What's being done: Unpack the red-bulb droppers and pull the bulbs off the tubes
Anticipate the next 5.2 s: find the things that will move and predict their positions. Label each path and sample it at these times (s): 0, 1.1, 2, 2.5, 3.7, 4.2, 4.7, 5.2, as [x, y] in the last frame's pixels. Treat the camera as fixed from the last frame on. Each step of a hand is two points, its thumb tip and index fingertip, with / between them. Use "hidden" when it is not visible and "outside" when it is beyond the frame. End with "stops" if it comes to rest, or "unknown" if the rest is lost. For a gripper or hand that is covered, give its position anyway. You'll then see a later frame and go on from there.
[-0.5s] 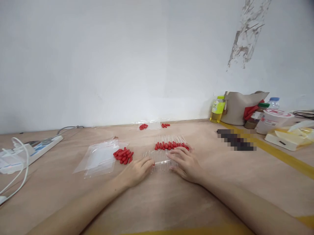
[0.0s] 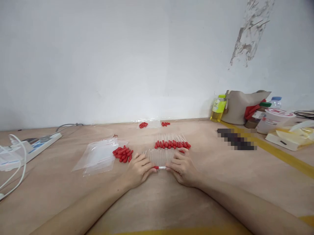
red rubber bulb: [156, 168] [129, 146] hidden hidden hidden hidden hidden hidden
clear glass dropper tube: [166, 168] [177, 158] hidden hidden hidden hidden hidden hidden
red rubber bulb: hidden hidden hidden hidden [155, 167] [144, 154] [127, 143] [116, 145]
clear glass dropper tube: hidden hidden hidden hidden [166, 167] [171, 155] [174, 158] [172, 159]
left hand: [156, 170]/[155, 168] [135, 147]/[131, 148] [158, 144]/[156, 145] [157, 144]/[155, 145] [158, 168]/[155, 167] [141, 155]/[144, 152] [128, 143]/[127, 139] [123, 143]/[121, 147]
right hand: [168, 168]/[166, 168] [180, 157]/[177, 157] [176, 168]/[175, 156] [176, 168]/[175, 156] [167, 165]/[167, 166] [175, 154]/[175, 157] [175, 155]/[173, 156] [169, 163]/[172, 157]

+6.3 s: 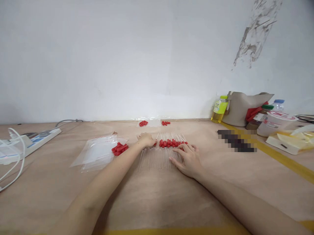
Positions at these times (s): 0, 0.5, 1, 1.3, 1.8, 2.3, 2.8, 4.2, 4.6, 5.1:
red rubber bulb: [155, 144] [149, 157] [153, 164] [154, 168] [153, 169] [130, 140] [121, 140] hidden hidden hidden
clear glass dropper tube: [160, 146] [163, 158] [163, 165] [164, 168] [163, 169] [173, 151] [170, 158] hidden hidden hidden
clear glass dropper tube: hidden hidden hidden hidden hidden hidden hidden [162, 135] [161, 154] [164, 161]
left hand: [157, 140]/[152, 144] [146, 157]/[144, 159] [154, 165]/[155, 160] [154, 169]/[152, 169] [151, 170]/[152, 172] [128, 143]/[132, 138] [122, 141]/[121, 140] [160, 136]/[157, 141] [147, 158]/[145, 158] [155, 163]/[156, 159]
right hand: [171, 157]/[173, 151] [170, 159]/[170, 144] [165, 164]/[162, 163] [166, 166]/[165, 167] [168, 169]/[168, 170] [175, 150]/[173, 151] [168, 160]/[168, 154] [176, 151]/[175, 148] [170, 160]/[168, 146] [168, 161]/[166, 162]

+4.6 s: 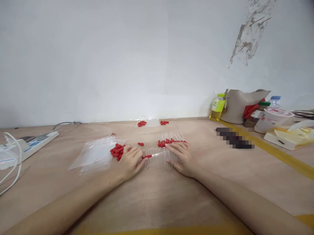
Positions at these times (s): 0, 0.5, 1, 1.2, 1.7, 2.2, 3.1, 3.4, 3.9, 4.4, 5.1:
red rubber bulb: [147, 157] [151, 161] [153, 168] [137, 161] [111, 137] [108, 147] hidden hidden hidden hidden hidden
clear glass dropper tube: [160, 154] [162, 161] [164, 167] [175, 151] [176, 153] [172, 158] hidden hidden hidden hidden hidden
red rubber bulb: hidden hidden hidden hidden hidden hidden hidden [163, 142] [149, 158] [150, 164] [148, 168]
clear glass dropper tube: hidden hidden hidden hidden hidden hidden hidden hidden [162, 153] [163, 164] [164, 167]
left hand: [146, 158]/[144, 159] [153, 164]/[155, 159] [152, 167]/[153, 169] [138, 162]/[142, 162] [111, 139]/[109, 133] [114, 144]/[112, 147] [159, 147]/[156, 146] [167, 144]/[162, 144] [146, 160]/[146, 158] [153, 170]/[155, 160] [144, 164]/[144, 167]
right hand: [168, 160]/[166, 146] [166, 161]/[165, 162] [169, 165]/[169, 168] [177, 155]/[176, 160] [179, 151]/[176, 153] [171, 159]/[173, 155] [181, 147]/[180, 152] [181, 147]/[180, 151] [175, 153]/[172, 143] [165, 163]/[164, 163] [172, 162]/[172, 166]

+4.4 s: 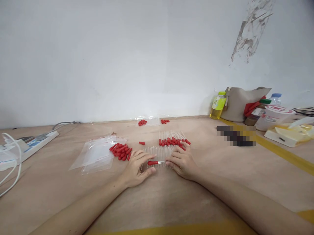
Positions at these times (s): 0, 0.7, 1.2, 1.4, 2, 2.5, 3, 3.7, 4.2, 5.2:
red rubber bulb: [153, 163] [150, 167] [110, 137] [115, 139] hidden hidden hidden hidden hidden hidden
clear glass dropper tube: [165, 163] [166, 165] [179, 149] [176, 152] [175, 156] hidden hidden hidden hidden hidden
red rubber bulb: hidden hidden hidden hidden hidden [163, 141] [163, 138] [152, 161] [150, 165] [113, 140]
clear glass dropper tube: hidden hidden hidden hidden hidden hidden [168, 130] [165, 161] [164, 164] [174, 154]
left hand: [155, 169]/[157, 158] [146, 163]/[146, 166] [111, 140]/[113, 135] [114, 141]/[113, 138] [112, 139]/[111, 138] [168, 140]/[164, 141] [163, 138]/[161, 140] [151, 163]/[151, 161] [148, 165]/[144, 169] [114, 141]/[111, 141]
right hand: [167, 162]/[167, 161] [175, 161]/[174, 164] [181, 148]/[179, 150] [179, 150]/[176, 151] [170, 158]/[174, 153] [177, 150]/[178, 149] [182, 145]/[181, 142] [168, 161]/[166, 160] [174, 161]/[174, 165] [174, 156]/[175, 152]

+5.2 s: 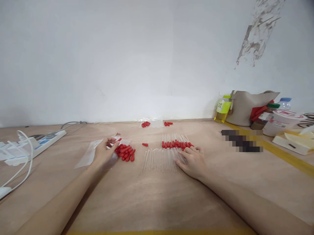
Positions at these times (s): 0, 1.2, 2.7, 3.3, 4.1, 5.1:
red rubber bulb: hidden hidden [154, 165] [155, 166] [118, 137] [116, 145]
clear glass dropper tube: hidden hidden [166, 165] [166, 167] [169, 153] [161, 162]
left hand: [118, 142]/[116, 141] [162, 142]/[157, 146] [153, 164]/[154, 166] [150, 165]/[156, 167] [118, 140]/[119, 134] [120, 144]/[119, 145]
right hand: [177, 158]/[178, 154] [186, 148]/[185, 151] [170, 164]/[170, 168] [171, 167]/[171, 170] [170, 150]/[170, 155] [161, 191]/[159, 163]

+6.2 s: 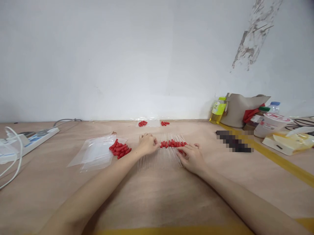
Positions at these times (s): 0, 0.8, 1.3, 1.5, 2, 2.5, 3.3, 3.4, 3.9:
red rubber bulb: [158, 145] [146, 158] [149, 162] [150, 164] [136, 162] [115, 139] [116, 141] [114, 142] hidden
clear glass dropper tube: hidden [160, 158] [161, 163] [162, 165] [172, 159] [171, 153] [161, 158] [161, 158] hidden
left hand: [161, 144]/[157, 146] [142, 160]/[143, 159] [149, 164]/[150, 160] [151, 165]/[151, 164] [137, 163]/[140, 164] [114, 142]/[117, 135] [117, 143]/[116, 143] [118, 143]/[117, 143] [137, 145]/[137, 145]
right hand: [179, 151]/[178, 151] [170, 161]/[168, 146] [163, 163]/[162, 164] [164, 164]/[163, 166] [174, 160]/[174, 163] [173, 154]/[169, 152] [156, 164]/[161, 158] [155, 164]/[160, 158] [175, 144]/[175, 146]

